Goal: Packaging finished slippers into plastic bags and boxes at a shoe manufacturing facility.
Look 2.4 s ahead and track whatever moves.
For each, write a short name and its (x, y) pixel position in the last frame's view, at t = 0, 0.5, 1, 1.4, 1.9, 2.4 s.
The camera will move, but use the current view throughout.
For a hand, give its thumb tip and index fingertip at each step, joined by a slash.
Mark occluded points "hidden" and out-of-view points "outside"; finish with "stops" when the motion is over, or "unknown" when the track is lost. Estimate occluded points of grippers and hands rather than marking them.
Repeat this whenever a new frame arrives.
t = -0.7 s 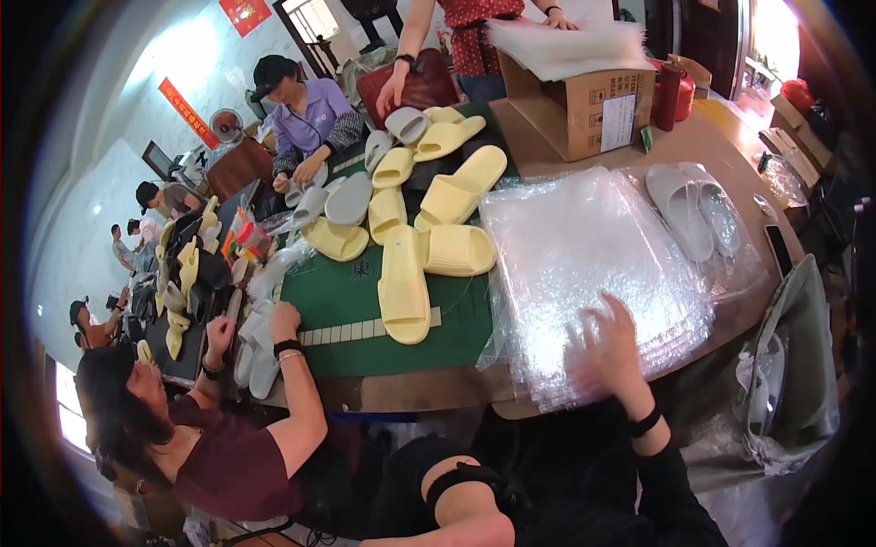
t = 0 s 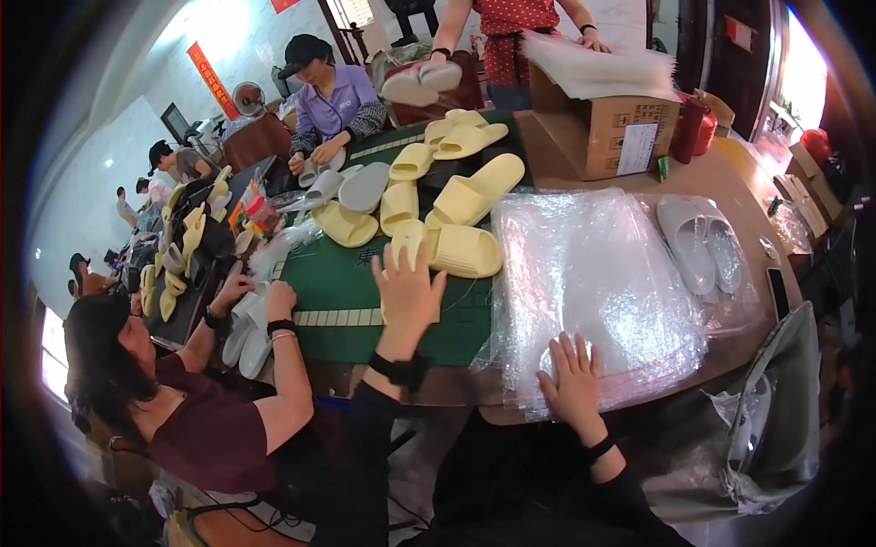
pair of yellow slippers: (435, 256) (442, 272) (424, 227) (603, 257) (591, 306) (591, 306)
left hand: (440, 276)/(430, 247) (449, 267)/(428, 240) (420, 246)/(418, 234) (575, 264)/(579, 254) outside (562, 429)/(595, 408)

